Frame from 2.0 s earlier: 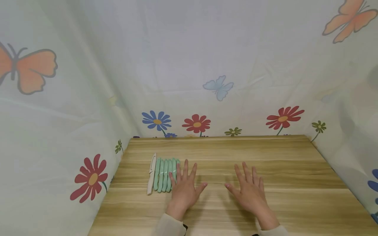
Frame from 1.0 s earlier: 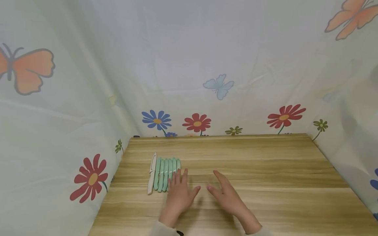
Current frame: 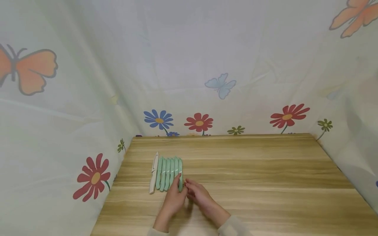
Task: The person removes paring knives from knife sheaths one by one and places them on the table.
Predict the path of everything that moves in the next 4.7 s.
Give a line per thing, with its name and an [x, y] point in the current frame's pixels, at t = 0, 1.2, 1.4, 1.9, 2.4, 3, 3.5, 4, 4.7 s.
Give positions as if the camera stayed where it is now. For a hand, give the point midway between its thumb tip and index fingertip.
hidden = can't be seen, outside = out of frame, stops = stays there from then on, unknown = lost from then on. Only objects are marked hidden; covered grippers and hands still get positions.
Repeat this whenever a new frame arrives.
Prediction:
mint green paring knife: [181, 178] [184, 177] [184, 177] [187, 181] [190, 182] [198, 182] [206, 183] [215, 183] [222, 187]
mint green knife sheath: [181, 165] [183, 167] [183, 168] [187, 171] [189, 171] [196, 167] [204, 168] [213, 167] [221, 171]
left hand: [187, 177] [187, 174] [185, 175] [186, 179] [191, 179] [202, 181] [210, 183] [218, 184] [225, 189]
right hand: [189, 180] [193, 180] [194, 180] [196, 181] [197, 181] [204, 182] [211, 183] [219, 185] [226, 188]

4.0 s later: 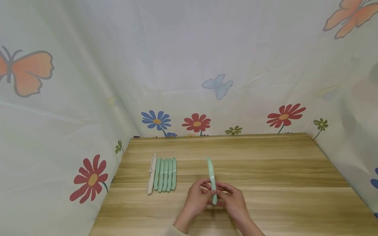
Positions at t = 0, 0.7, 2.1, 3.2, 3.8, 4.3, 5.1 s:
mint green paring knife: [213, 183] [220, 187] [220, 190] [220, 192] [219, 193] [220, 194] [219, 196]
mint green knife sheath: [210, 167] [218, 171] [219, 174] [218, 175] [218, 175] [218, 175] [216, 171]
left hand: [216, 184] [223, 188] [219, 179] [221, 170] [221, 171] [221, 170] [219, 166]
right hand: [217, 185] [224, 188] [223, 191] [223, 193] [222, 195] [222, 196] [222, 200]

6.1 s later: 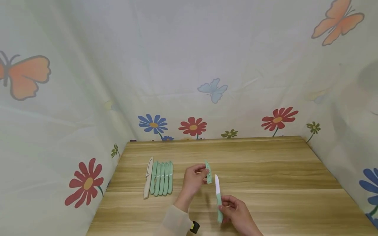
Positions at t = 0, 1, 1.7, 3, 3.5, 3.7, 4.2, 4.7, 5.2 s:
mint green paring knife: [219, 197] [220, 190] [220, 184] [218, 173] [217, 170] [218, 168] [218, 166] [220, 164] [220, 163]
mint green knife sheath: [209, 173] [213, 181] [216, 183] [212, 175] [214, 172] [214, 170] [215, 169] [216, 167] [217, 165]
left hand: [211, 167] [216, 174] [218, 177] [213, 174] [216, 172] [217, 172] [216, 171] [217, 168] [220, 166]
right hand: [221, 200] [223, 192] [222, 185] [221, 176] [220, 171] [220, 169] [221, 166] [223, 166] [225, 164]

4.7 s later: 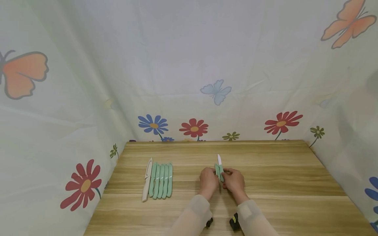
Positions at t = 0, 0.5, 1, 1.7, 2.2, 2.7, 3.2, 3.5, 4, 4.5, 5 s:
left hand: [218, 171] [221, 169] [222, 169] [220, 177] [217, 180] [203, 182] [184, 183] [179, 184] [178, 185] [178, 185] [180, 182]
right hand: [225, 169] [226, 167] [226, 166] [227, 172] [222, 180] [211, 183] [198, 184] [191, 185] [184, 187] stops

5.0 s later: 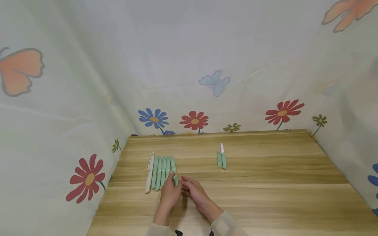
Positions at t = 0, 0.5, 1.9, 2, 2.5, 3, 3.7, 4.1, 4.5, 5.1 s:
mint green paring knife: [175, 173] [176, 172] [189, 175] [191, 176] [201, 177] [208, 178] [211, 180] [212, 181] stops
mint green knife sheath: [173, 164] [176, 163] [184, 163] [187, 163] [198, 164] [205, 164] [209, 165] [211, 166] [211, 166] [212, 168]
left hand: [181, 175] [181, 173] [192, 176] [194, 177] [203, 179] [210, 181] [214, 181] [214, 182] [215, 183] [212, 177]
right hand: [185, 178] [186, 176] [198, 176] [199, 176] [205, 178] [212, 179] [214, 181] [215, 182] stops

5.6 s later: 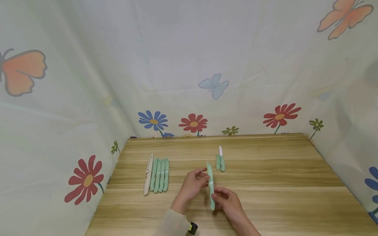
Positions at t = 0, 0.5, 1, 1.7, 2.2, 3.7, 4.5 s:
mint green paring knife: [211, 189] [211, 190] [211, 191] [211, 194] [209, 196] [209, 202] [213, 196]
right hand: [214, 190] [214, 192] [213, 193] [213, 196] [212, 200] [212, 206] [215, 198]

